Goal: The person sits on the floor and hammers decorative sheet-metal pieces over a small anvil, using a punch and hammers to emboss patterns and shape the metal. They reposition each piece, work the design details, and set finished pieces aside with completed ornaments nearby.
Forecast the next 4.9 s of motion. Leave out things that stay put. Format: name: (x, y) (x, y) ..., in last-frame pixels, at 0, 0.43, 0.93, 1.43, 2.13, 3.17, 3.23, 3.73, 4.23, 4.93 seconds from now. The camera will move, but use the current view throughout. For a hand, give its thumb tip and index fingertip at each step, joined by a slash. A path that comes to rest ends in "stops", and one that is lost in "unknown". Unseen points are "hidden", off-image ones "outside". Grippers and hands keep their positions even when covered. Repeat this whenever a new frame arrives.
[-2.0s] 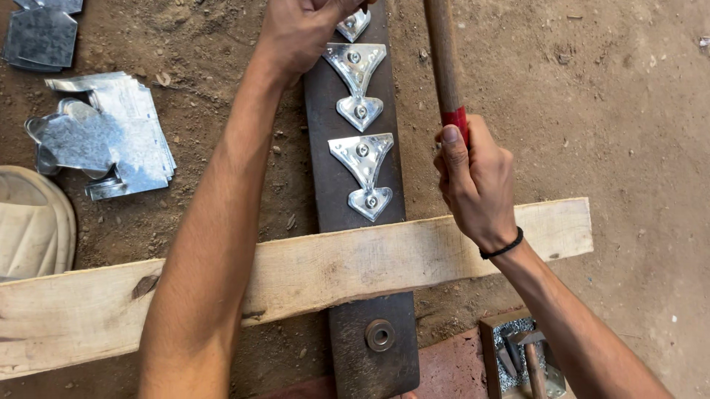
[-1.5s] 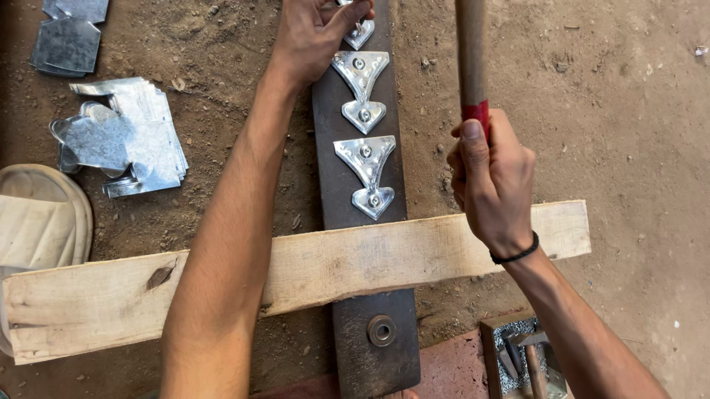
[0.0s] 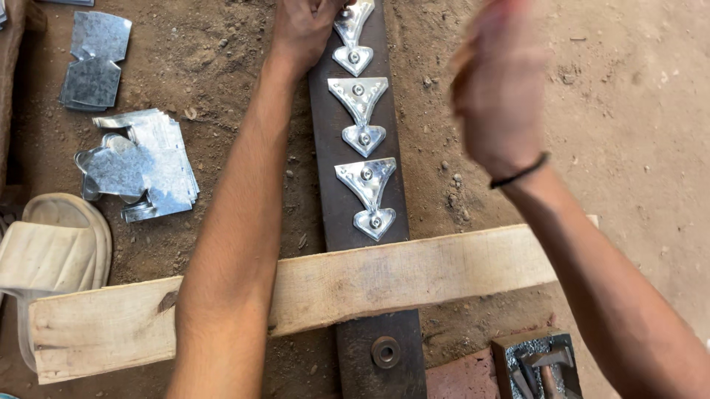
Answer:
large hammer with red grip: (505, 11) (555, 282) (458, 386) stops
embossed metal ornament: (353, 35) (353, 35) (353, 35) (336, 23) (359, 91) (367, 147) (369, 142) (380, 168) outside outside
embossed metal ornament: (361, 112) (361, 112) (361, 112) (361, 112) (361, 112) (365, 148) (368, 143) (379, 169) outside hidden
embossed metal ornament: (369, 195) (369, 195) (369, 195) (417, 181) (364, 110) (368, 147) (371, 141) (382, 168) outside hidden
right hand: (497, 22)/(465, 47) (524, 302)/(522, 303) (470, 332)/(484, 311) (427, 196)/(429, 186) (402, 112)/(392, 103) (374, 171)/(378, 148) (374, 171)/(378, 149) (383, 195)/(383, 170) outside outside

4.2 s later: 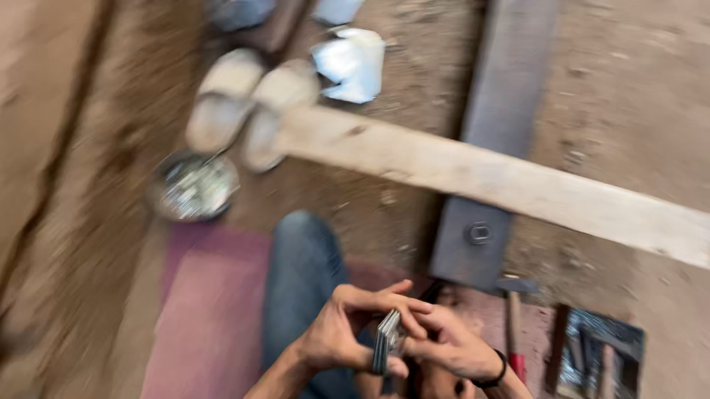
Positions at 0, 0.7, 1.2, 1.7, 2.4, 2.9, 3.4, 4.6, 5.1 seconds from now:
embossed metal ornament: (387, 341) (231, 236) (228, 257) stops
thick dark steel punch: hidden (383, 310) (383, 310) (386, 300) (397, 297) (377, 321) stops
jagged sheet-metal offcut: (355, 64) (355, 64) (355, 64) (355, 64) (355, 64) (355, 64) (354, 66) (480, 99) (473, 71)
left hand: (402, 375)/(413, 335) (242, 238)/(212, 231) (265, 302)/(255, 295) (371, 308)/(375, 296) (385, 307)/(383, 291) (357, 232)/(350, 231) (338, 68)/(316, 54) (474, 80)/(484, 46) (457, 49)/(457, 42)
right hand: (401, 338)/(386, 317) (428, 322)/(423, 305) (402, 321)/(398, 292) (412, 299)/(417, 286) (422, 289)/(424, 273) (405, 299)/(404, 285) (400, 319)/(394, 301) (397, 313)/(401, 298) (399, 312)/(403, 300)

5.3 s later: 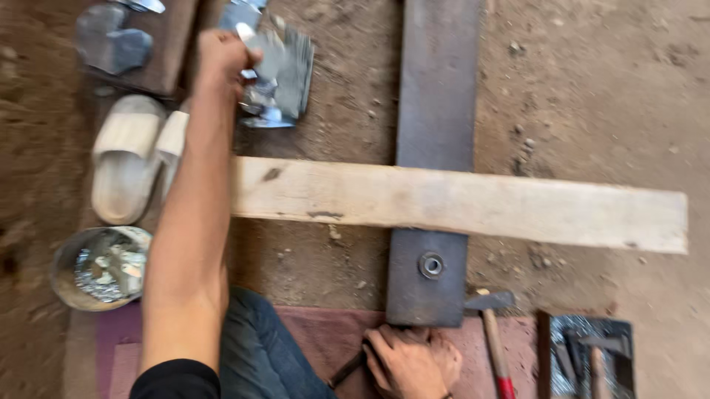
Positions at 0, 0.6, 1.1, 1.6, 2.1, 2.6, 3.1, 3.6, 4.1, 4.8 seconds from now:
jagged sheet-metal offcut: (280, 75) (270, 89) stops
stack of heart-shaped metal blanks: (112, 41) (120, 45) (134, 59) (136, 71) (92, 94) (426, 121) (427, 117) (436, 117) (429, 117) (444, 141)
single heart-shaped metal blank: hidden hidden hidden hidden hidden hidden hidden (431, 112) (428, 114) (408, 229)
left hand: (269, 56)/(264, 40) (122, 30)/outside (143, 40)/(99, 28) (137, 52)/(80, 32) (106, 80)/(58, 61) (441, 109)/(427, 72) (424, 114)/(394, 90) (434, 116)/(411, 97) (431, 109)/(413, 76) (409, 231)/(404, 204)
right hand: (366, 351)/(368, 335) (377, 353)/(379, 333) (380, 353)/(380, 333) (377, 354)/(378, 333) (364, 352)/(366, 335) (365, 360)/(369, 344) (367, 360)/(369, 345) (371, 352)/(372, 338) (371, 355)/(372, 341) (451, 331)/(472, 310)

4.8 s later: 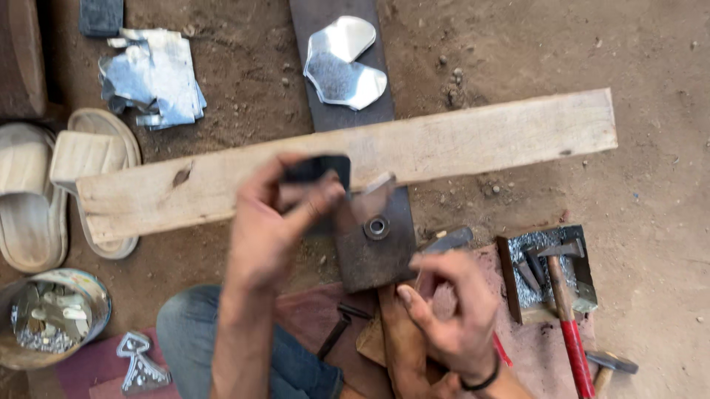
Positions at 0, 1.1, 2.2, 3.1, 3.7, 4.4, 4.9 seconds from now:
slim-headed hammer with red grip: (567, 316) (567, 316) (588, 313) (484, 322) (451, 299) (462, 355) (462, 355)
single heart-shaped metal blank: (333, 196) (366, 279) (352, 269) (348, 272) (353, 270) (394, 285) (370, 188)
left hand: (333, 198)/(323, 170) (376, 287)/(372, 259) (355, 255)/(345, 248) (355, 252)/(342, 257) (354, 254)/(341, 264) (377, 269)/(373, 272) (361, 193)/(356, 186)
right hand: (401, 286)/(416, 260) (406, 291)/(411, 276) (571, 338)/(559, 337) (490, 347)/(484, 349) (469, 340)/(475, 341) (440, 274)/(428, 271) (407, 184)/(409, 173)

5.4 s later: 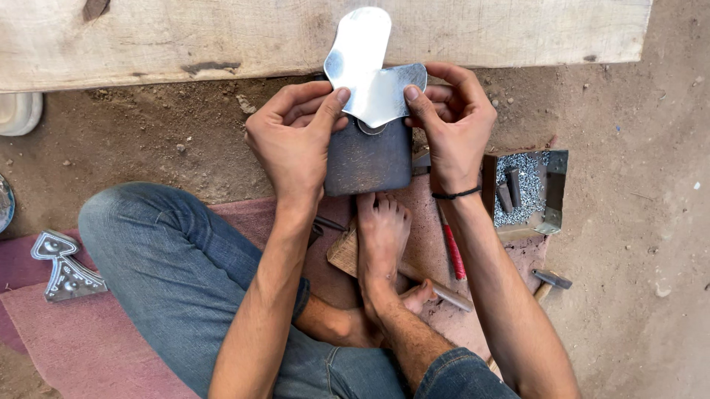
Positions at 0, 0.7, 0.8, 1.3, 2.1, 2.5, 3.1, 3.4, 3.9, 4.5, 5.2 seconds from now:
large hammer with red grip: (448, 227) (448, 227) (448, 227) (448, 227) (442, 241) (495, 222) (624, 166) outside (475, 176) outside outside
thick dark steel punch: (313, 234) (298, 231) (293, 186) (380, 90) (380, 75) (379, 84) (373, 76) (390, 101) (382, 110) (385, 74) (400, 104)
left hand: (340, 89)/(330, 82) (304, 246)/(306, 221) (299, 203)/(301, 179) (382, 102)/(389, 67) (383, 80)/(388, 42) (381, 91)/(387, 46) (380, 77)/(391, 33) (384, 112)/(400, 72) (388, 106)/(408, 73) (389, 81)/(397, 48) (382, 111)/(409, 76)
right hand: (409, 91)/(427, 67) (408, 90)/(426, 69) (409, 91)/(426, 69) (416, 94)/(437, 73) (419, 144)/(436, 127) (411, 107)/(402, 108) (405, 109)/(412, 109) (401, 109)/(412, 97) (408, 106)/(407, 105) (411, 108)/(399, 116) (407, 118)/(409, 113)

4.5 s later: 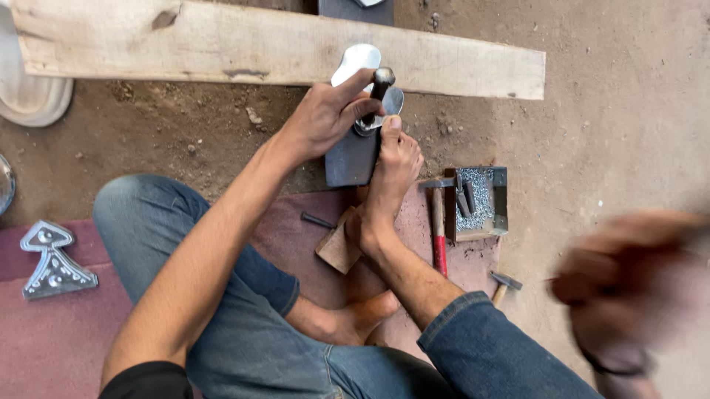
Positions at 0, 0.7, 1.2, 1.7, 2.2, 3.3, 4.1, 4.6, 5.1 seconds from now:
large hammer with red grip: (677, 238) (597, 196) (428, 173) (416, 169) (457, 200) (454, 227) stops
thick dark steel punch: (376, 95) (386, 117) (332, 70) (331, 69) (284, 88) (318, 93) (343, 75) (355, 91) (355, 90)
single heart-shaped metal blank: (366, 86) (366, 86) (366, 86) (366, 86) (366, 86) (381, 76) (378, 98) (383, 99) (385, 99)
left hand: (377, 103)/(384, 79) (371, 126)/(393, 98) (332, 79)/(330, 55) (330, 76)/(329, 55) (314, 75)/(309, 102) (342, 91)/(338, 93) (347, 85)/(354, 63) (360, 104)/(360, 81) (359, 105)/(362, 68)
right hand: (393, 124)/(381, 135) (388, 133)/(387, 134) (426, 210)/(423, 214) (423, 213)/(428, 217) (388, 133)/(373, 149) (406, 96)/(416, 74) (394, 112)/(400, 100) (395, 114)/(401, 102) (412, 126)/(423, 120)

